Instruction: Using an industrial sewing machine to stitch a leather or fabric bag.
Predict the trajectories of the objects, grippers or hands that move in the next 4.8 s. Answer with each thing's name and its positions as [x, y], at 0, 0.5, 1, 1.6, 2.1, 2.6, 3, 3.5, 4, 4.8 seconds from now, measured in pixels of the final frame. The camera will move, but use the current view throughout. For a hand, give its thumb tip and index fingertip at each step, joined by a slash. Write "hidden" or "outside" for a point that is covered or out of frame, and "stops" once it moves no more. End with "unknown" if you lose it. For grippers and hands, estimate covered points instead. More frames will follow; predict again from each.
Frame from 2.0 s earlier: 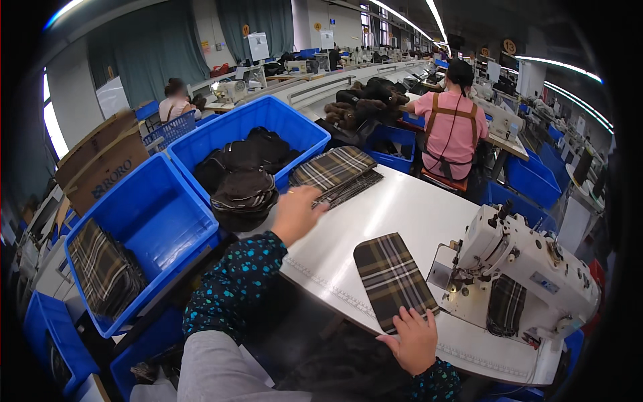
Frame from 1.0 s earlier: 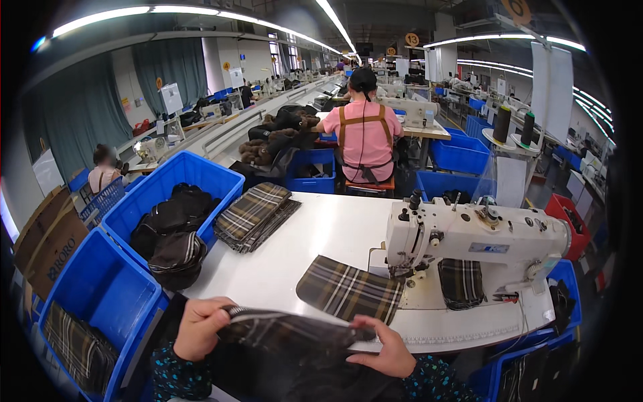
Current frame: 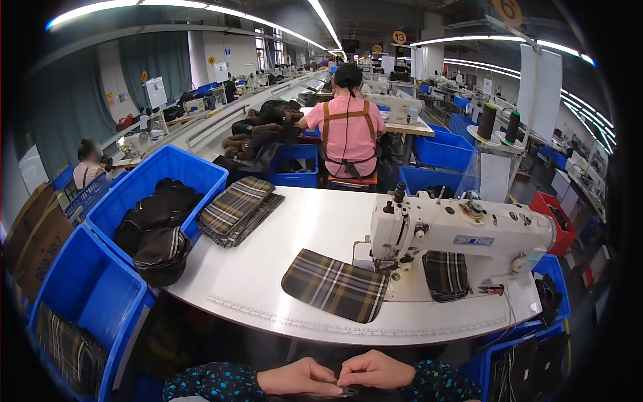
plaid fabric panel: [336, 285] [336, 285] [336, 285] [364, 283] [359, 284] hidden hidden hidden hidden hidden
black zippered bag panel with gold label: [340, 394] [346, 396] [325, 327] [308, 286] [311, 294] [318, 301] [319, 300] [318, 300] [318, 300] [322, 289]
left hand: [340, 393]/[341, 393] [338, 392]/[342, 393] [241, 339]/[247, 328] [348, 278]/[342, 263] [338, 286]/[328, 273] [358, 290]/[353, 286] [360, 295]/[353, 288] [360, 288]/[353, 286] [362, 286]/[354, 284] [369, 273]/[370, 265]
right hand: [341, 383]/[342, 388] [346, 380]/[348, 381] [394, 357]/[400, 353] [360, 329]/[355, 310] [362, 325]/[358, 315] [358, 329]/[358, 315] [371, 317]/[373, 313] [372, 317]/[370, 307] [371, 316]/[369, 307] [381, 303]/[373, 293]

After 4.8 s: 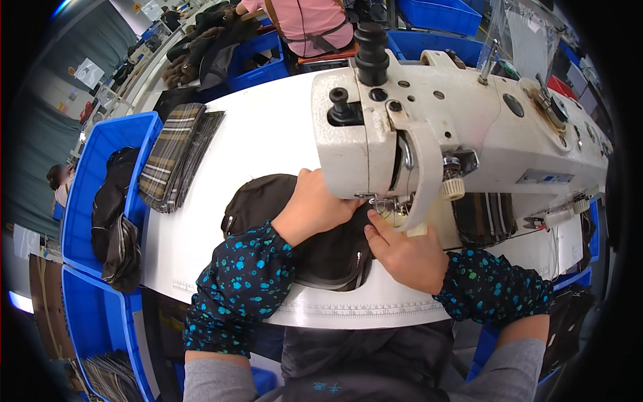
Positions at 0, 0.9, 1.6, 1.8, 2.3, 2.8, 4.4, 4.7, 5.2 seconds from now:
black zippered bag panel with gold label: [297, 233] [296, 223] [295, 227] [295, 228] [291, 211] [293, 210] [284, 204] [288, 207] [289, 228]
left hand: [362, 198]/[363, 185] [340, 260]/[357, 239] [342, 274]/[363, 254] [344, 275]/[363, 254] [348, 243]/[364, 224] [355, 244]/[363, 230] [340, 247]/[360, 226] [340, 245]/[359, 225] [347, 237]/[359, 218]
right hand: [385, 245]/[373, 230] [380, 249]/[375, 237] [372, 292]/[367, 273] [375, 290]/[367, 274] [374, 268]/[370, 248] [372, 273]/[368, 253] [371, 267]/[359, 251] [369, 266]/[360, 250] [372, 255]/[370, 244]

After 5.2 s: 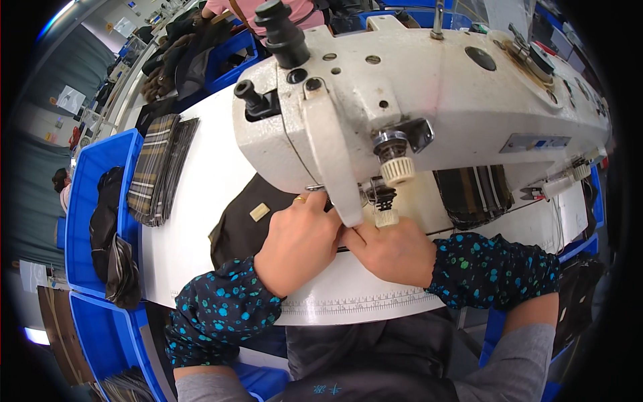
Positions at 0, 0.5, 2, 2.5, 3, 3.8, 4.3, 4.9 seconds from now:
plaid fabric panel: hidden hidden hidden [326, 242] [295, 218] [300, 220] [303, 238] [307, 258]
black zippered bag panel with gold label: [269, 227] [279, 248] [310, 265] [290, 260] [291, 256] [292, 255] [290, 235] [271, 224]
left hand: [331, 229]/[341, 209] [332, 222]/[339, 208] [326, 223]/[323, 203] [279, 202]/[283, 196] [330, 268]/[342, 245] [328, 266]/[349, 245] [326, 214]/[335, 205] [263, 183]/[258, 190]
right hand: [359, 245]/[355, 235] [356, 250]/[352, 241] [364, 243]/[363, 237] [359, 283]/[355, 278] [360, 284]/[370, 278] [360, 301]/[362, 286] [358, 255]/[366, 248] [357, 258]/[359, 253]

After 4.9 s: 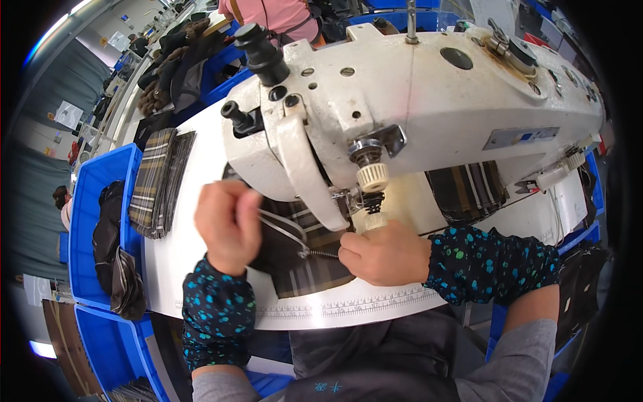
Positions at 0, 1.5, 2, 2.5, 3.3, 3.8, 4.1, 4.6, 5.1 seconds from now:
plaid fabric panel: [306, 263] [318, 219] hidden hidden hidden hidden hidden hidden hidden
black zippered bag panel with gold label: [269, 231] [293, 233] [292, 229] [288, 213] [282, 206] [280, 206] [273, 205] [264, 221] [260, 224]
left hand: [259, 192]/[254, 199] [328, 276]/[338, 255] [344, 275]/[357, 255] [338, 258]/[351, 240] [321, 239]/[334, 219] [322, 244]/[340, 220] [322, 244]/[340, 219] [330, 237]/[341, 204] [316, 234]/[330, 215]
right hand: [355, 261]/[357, 256] [364, 290]/[357, 272] [367, 298]/[359, 281] [363, 283]/[351, 262] [360, 259]/[342, 239] [358, 260]/[342, 243] [356, 258]/[341, 239] [355, 247]/[353, 240] [356, 255]/[347, 242]

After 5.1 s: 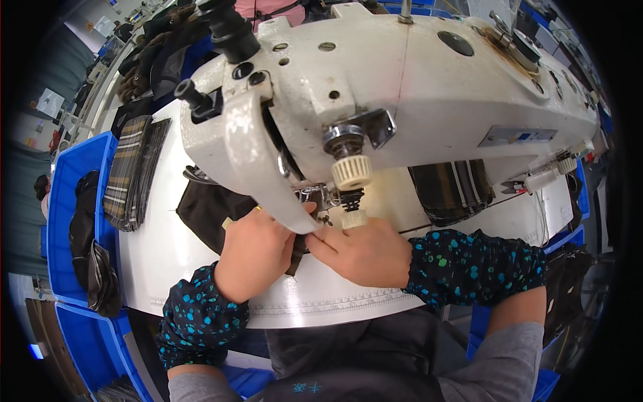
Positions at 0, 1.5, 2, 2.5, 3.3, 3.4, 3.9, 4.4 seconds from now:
black zippered bag panel with gold label: [231, 217] [243, 223] [243, 220] [243, 222] [240, 222] [242, 224] [245, 232] [244, 222]
left hand: [289, 228]/[304, 208] [300, 241]/[317, 216] [304, 232]/[314, 204] [299, 233]/[306, 196] [302, 234]/[309, 195] [304, 240]/[311, 203] [309, 243]/[317, 212] [304, 228]/[318, 198]
right hand: [332, 251]/[322, 237] [331, 257]/[334, 246] [335, 248]/[332, 236] [336, 245]/[329, 231] [340, 246]/[330, 227] [340, 255]/[332, 235] [339, 265]/[335, 243] [336, 252]/[335, 238]

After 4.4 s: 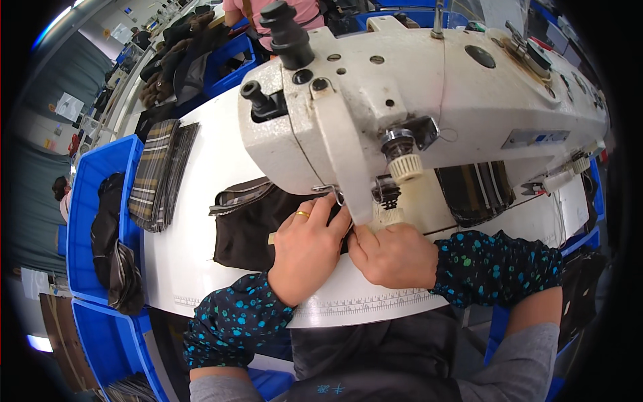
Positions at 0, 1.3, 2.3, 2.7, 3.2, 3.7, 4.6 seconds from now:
black zippered bag panel with gold label: [276, 224] [266, 204] [267, 209] [265, 204] [264, 197] [252, 206] [312, 276]
left hand: [335, 230]/[350, 202] [338, 226]/[349, 206] [331, 233]/[344, 215] [329, 222]/[340, 204] [330, 218]/[338, 198] [313, 217]/[329, 199] [338, 226]/[340, 210]
right hand: [365, 253]/[365, 240] [369, 245]/[358, 225] [365, 255]/[353, 239] [365, 256]/[354, 239] [365, 257]/[356, 239] [359, 257]/[354, 240] [360, 261]/[352, 254]

